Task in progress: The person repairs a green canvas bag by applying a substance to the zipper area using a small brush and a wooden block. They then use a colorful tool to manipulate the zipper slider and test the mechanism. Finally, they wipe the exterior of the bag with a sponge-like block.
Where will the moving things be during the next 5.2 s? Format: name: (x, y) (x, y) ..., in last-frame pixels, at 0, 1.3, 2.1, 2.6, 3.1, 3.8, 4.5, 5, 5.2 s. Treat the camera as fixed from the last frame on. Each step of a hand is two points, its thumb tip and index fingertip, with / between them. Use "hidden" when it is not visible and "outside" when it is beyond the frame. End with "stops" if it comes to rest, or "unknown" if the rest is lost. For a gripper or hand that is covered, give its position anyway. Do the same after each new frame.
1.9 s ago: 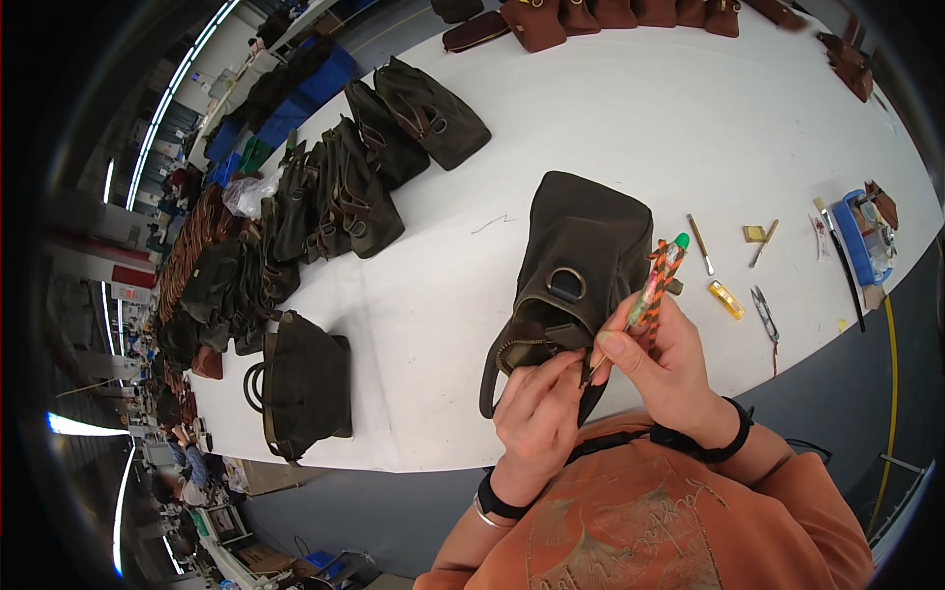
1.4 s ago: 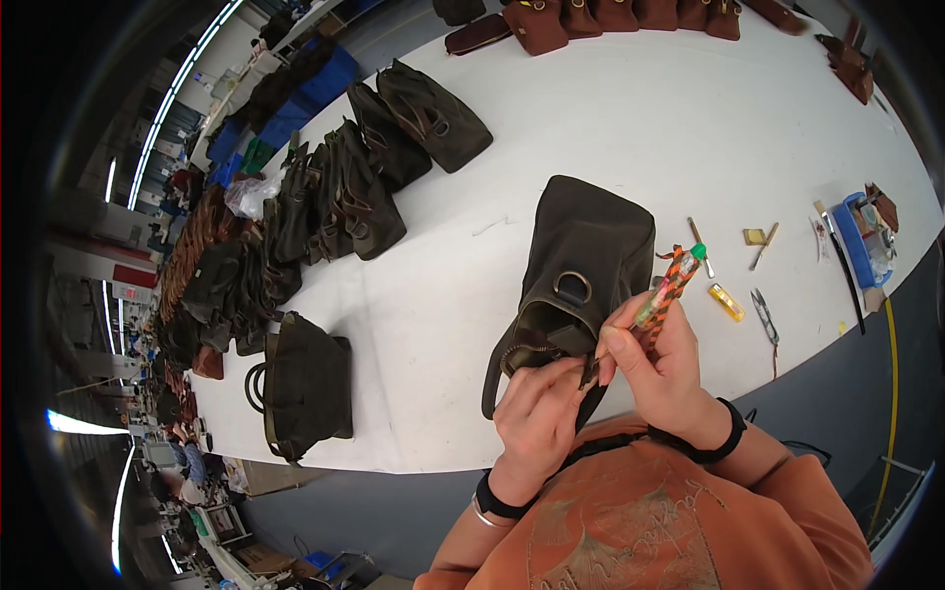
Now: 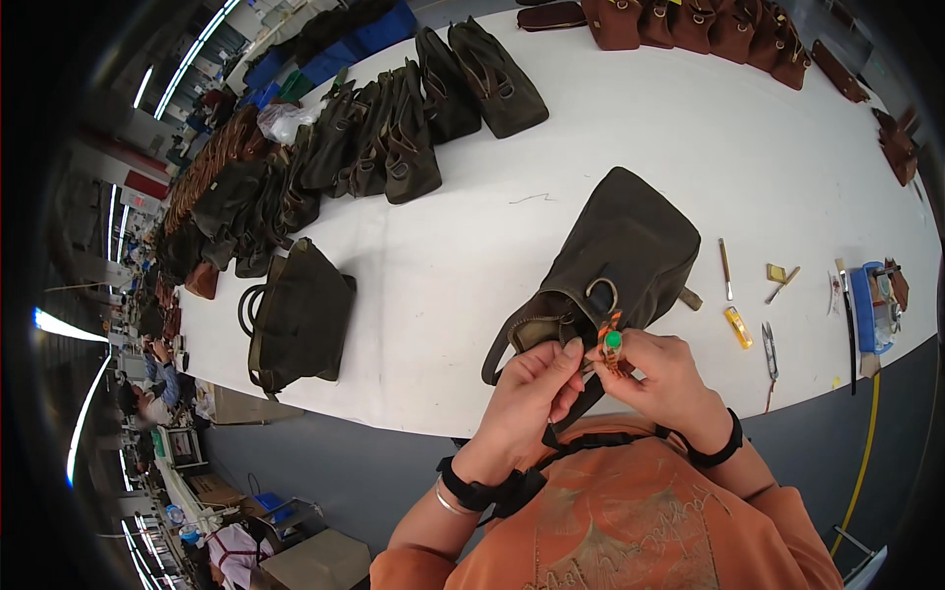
colorful green-capped awl with braided cord: (613, 345) (705, 324) (713, 336) (709, 328) (711, 331) (711, 315) (708, 319) (703, 324) (703, 327)
left hand: (574, 338)/(580, 371) (589, 307)/(606, 352) (592, 308)/(607, 355) (593, 308)/(608, 355) (593, 309)/(607, 356) (593, 307)/(607, 353) (593, 304)/(609, 349) unknown
right hand: (602, 369)/(601, 351) (639, 341)/(653, 327) (634, 344)/(649, 332) (638, 342)/(654, 330) (634, 342)/(643, 333) (640, 334)/(656, 320) (638, 332)/(652, 321) stops

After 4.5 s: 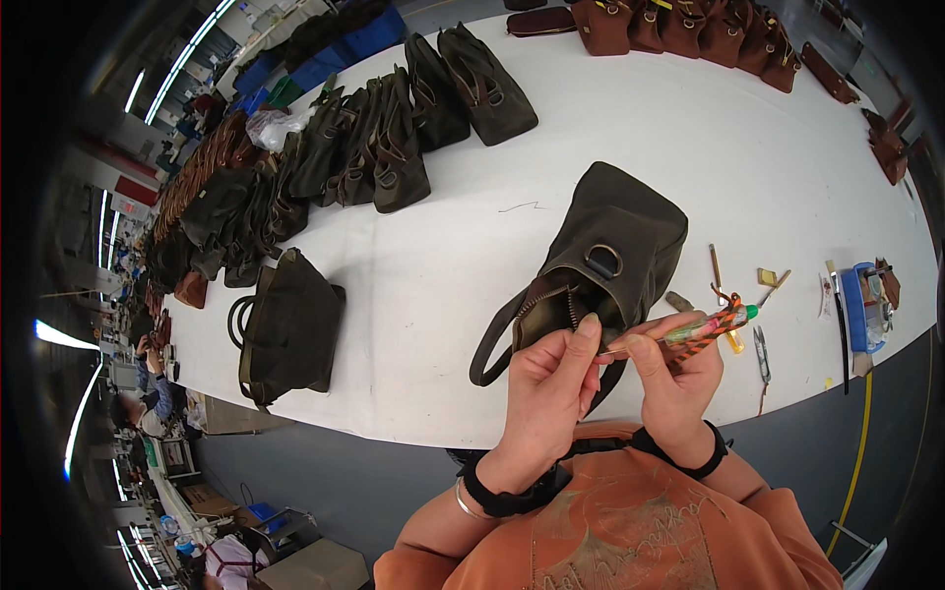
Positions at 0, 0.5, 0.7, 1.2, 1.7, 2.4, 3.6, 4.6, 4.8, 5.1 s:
colorful green-capped awl with braided cord: (701, 329) (697, 333) (697, 336) (697, 346) (698, 324) (701, 335) (698, 351) (705, 314) (705, 318) (702, 325)
right hand: (632, 344)/(645, 331) (626, 345)/(640, 332) (626, 343)/(639, 333) (619, 348)/(629, 342) (632, 343)/(646, 330) (626, 344)/(638, 339) (623, 339)/(633, 342) (655, 341)/(653, 324) (656, 345)/(651, 327) (653, 351)/(648, 333)

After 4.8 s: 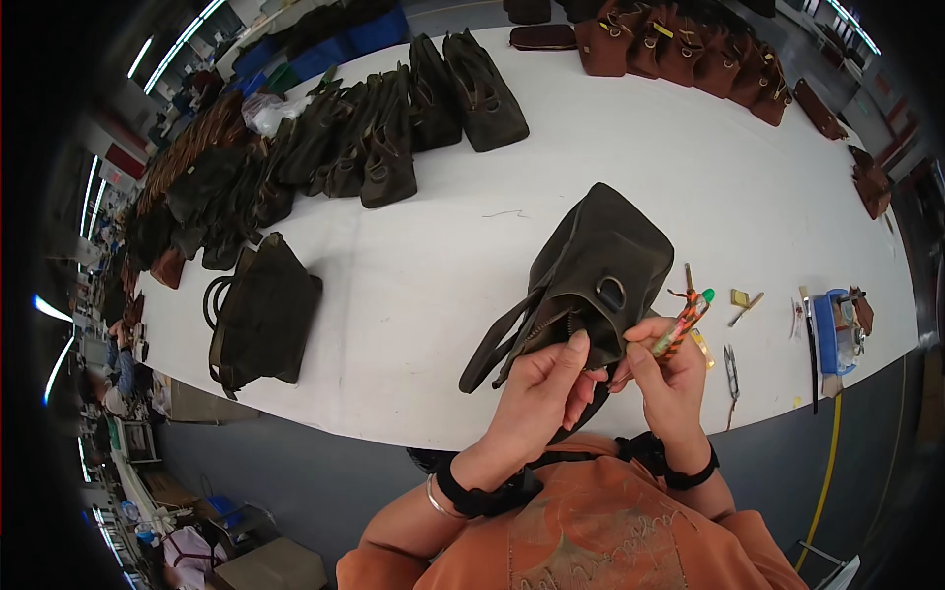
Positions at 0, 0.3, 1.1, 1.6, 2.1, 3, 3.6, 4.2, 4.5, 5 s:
dark green canvas bag: (592, 277) (594, 277) (583, 276) (575, 277) (572, 279) (583, 277) (555, 270) (520, 281) (518, 282) (513, 275)
left hand: (578, 332)/(600, 379) (576, 339)/(596, 373) (546, 327)/(569, 376) (534, 342)/(529, 352) (564, 381)/(572, 348) (556, 359)/(551, 351) (500, 337)/(464, 315) (488, 305)/(478, 309) (477, 297)/(477, 303) (435, 286)/(455, 291)
right hand: (631, 350)/(627, 332) (628, 355)/(624, 337) (621, 361)/(619, 327) (564, 385)/(553, 344) (602, 333)/(587, 344) (598, 347)/(594, 350) (639, 211)/(624, 222) (606, 191)/(597, 181) (593, 263)/(600, 239) (583, 286)/(576, 294)

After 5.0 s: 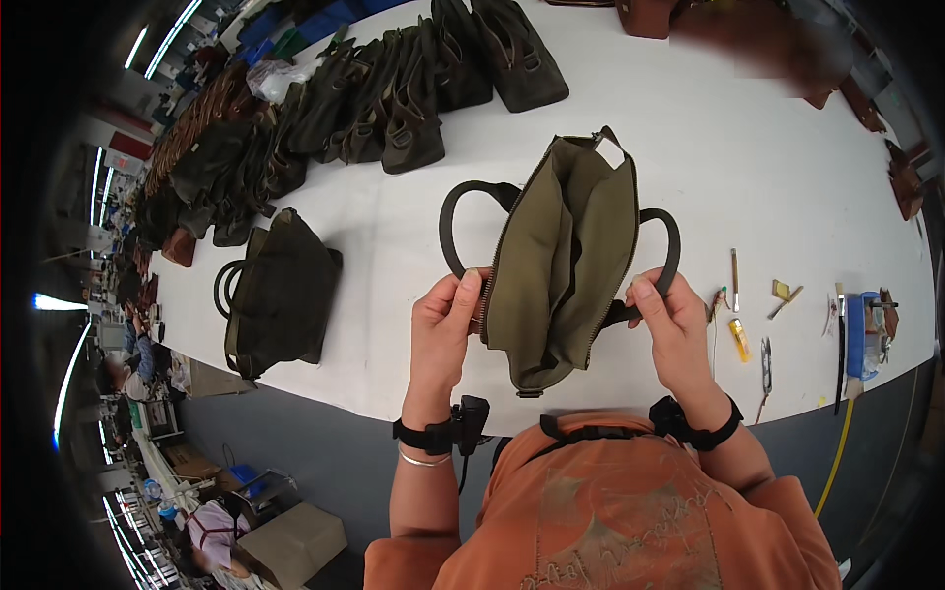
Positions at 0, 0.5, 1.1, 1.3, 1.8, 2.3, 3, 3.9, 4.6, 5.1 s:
dark green canvas bag: (561, 263) (563, 260) (560, 259) (562, 259) (574, 260) (574, 260) (584, 267) (598, 266) (606, 245) (600, 254)
left hand: (473, 273)/(494, 276) (491, 305)/(479, 279) (467, 302)/(449, 283) (464, 307)/(453, 288) (511, 360)/(511, 321) (531, 376)/(521, 355) (550, 376)/(549, 358) (564, 341)/(584, 327) (616, 345)/(628, 317) (635, 340)/(636, 321)
right hand: (640, 282)/(629, 286) (630, 281)/(622, 287) (666, 296)/(655, 307) (665, 294)/(655, 305) (654, 289)/(642, 301) (654, 293)/(638, 295) (594, 376)/(607, 328) (623, 375)/(630, 327) (639, 353)/(637, 338) (663, 338)/(662, 328)

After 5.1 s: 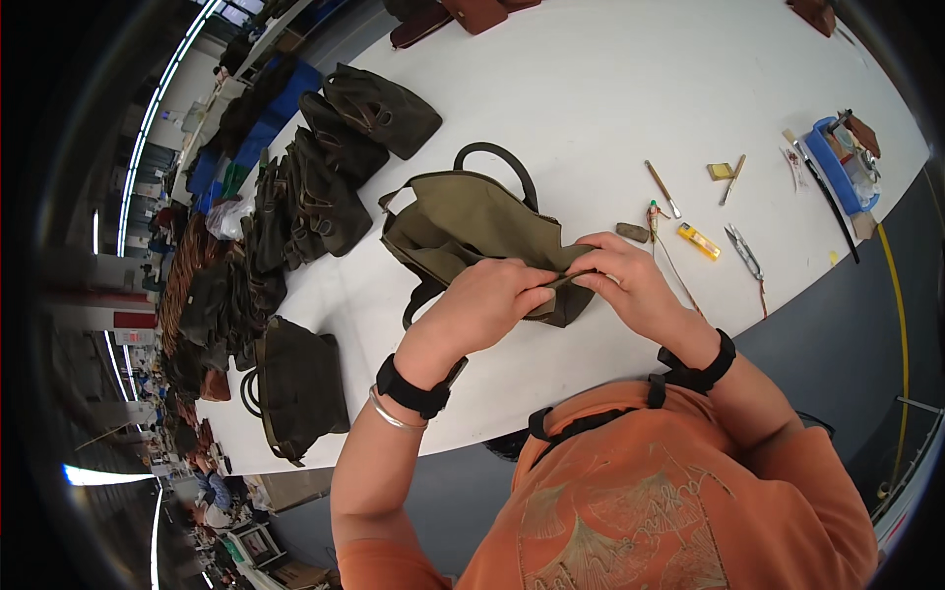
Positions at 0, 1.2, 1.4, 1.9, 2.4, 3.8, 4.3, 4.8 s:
dark green canvas bag: (480, 239) (486, 227) (487, 224) stops
small olive-brown sponge block: (632, 232) (624, 232) (628, 232) (575, 228) (554, 216) (590, 254) (542, 224) (570, 228)
left hand: (549, 294)/(551, 277) (556, 262)/(544, 256) (559, 261)/(547, 254) (558, 257)/(549, 250) stops
right hand: (584, 280)/(577, 271) (620, 240)/(620, 218) (632, 242)/(628, 224) (590, 238)/(580, 212) (570, 235)/(564, 206) (612, 271)/(596, 239) (566, 251)/(550, 220) (595, 249)/(579, 220)

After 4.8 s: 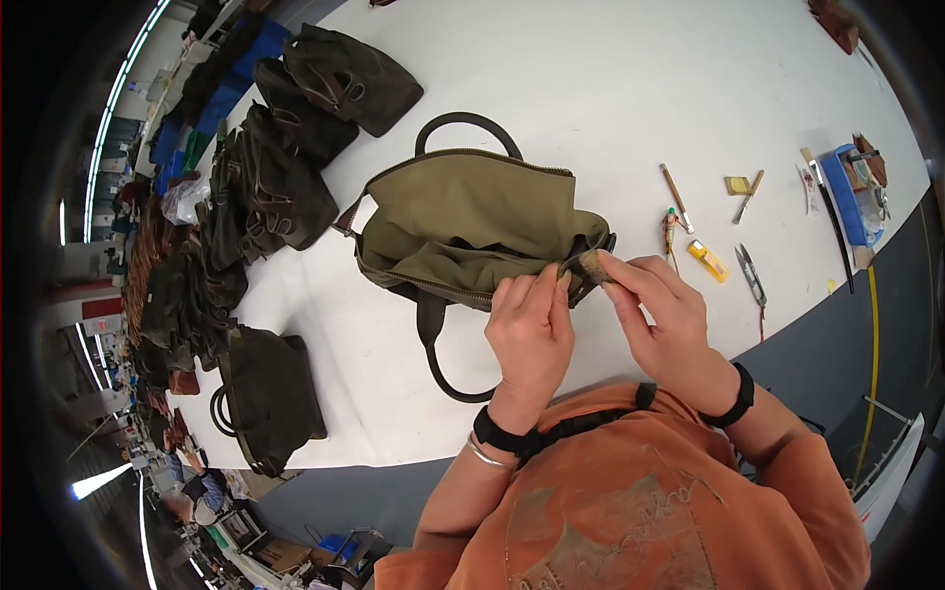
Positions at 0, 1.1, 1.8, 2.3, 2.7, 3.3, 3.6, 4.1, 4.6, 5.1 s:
small olive-brown sponge block: (594, 264) (635, 284) (566, 207) (568, 268) (644, 291) (629, 269) (639, 257) (594, 262) (602, 253) (584, 267)
left hand: (562, 281)/(558, 266) (561, 284)/(557, 270) (566, 300)/(566, 284) (568, 298)/(567, 282) (555, 286)/(550, 274) (568, 296)/(557, 275) (582, 279)/(577, 260) (578, 282)/(578, 275) (575, 285)/(572, 274) unknown
right hand: (616, 286)/(606, 255) (642, 298)/(643, 264) (580, 236)/(573, 203) (588, 288)/(578, 258) (652, 305)/(650, 277) (635, 284)/(637, 259) (643, 279)/(648, 243) (604, 282)/(605, 250) (611, 275)/(612, 242) (605, 283)/(603, 254)

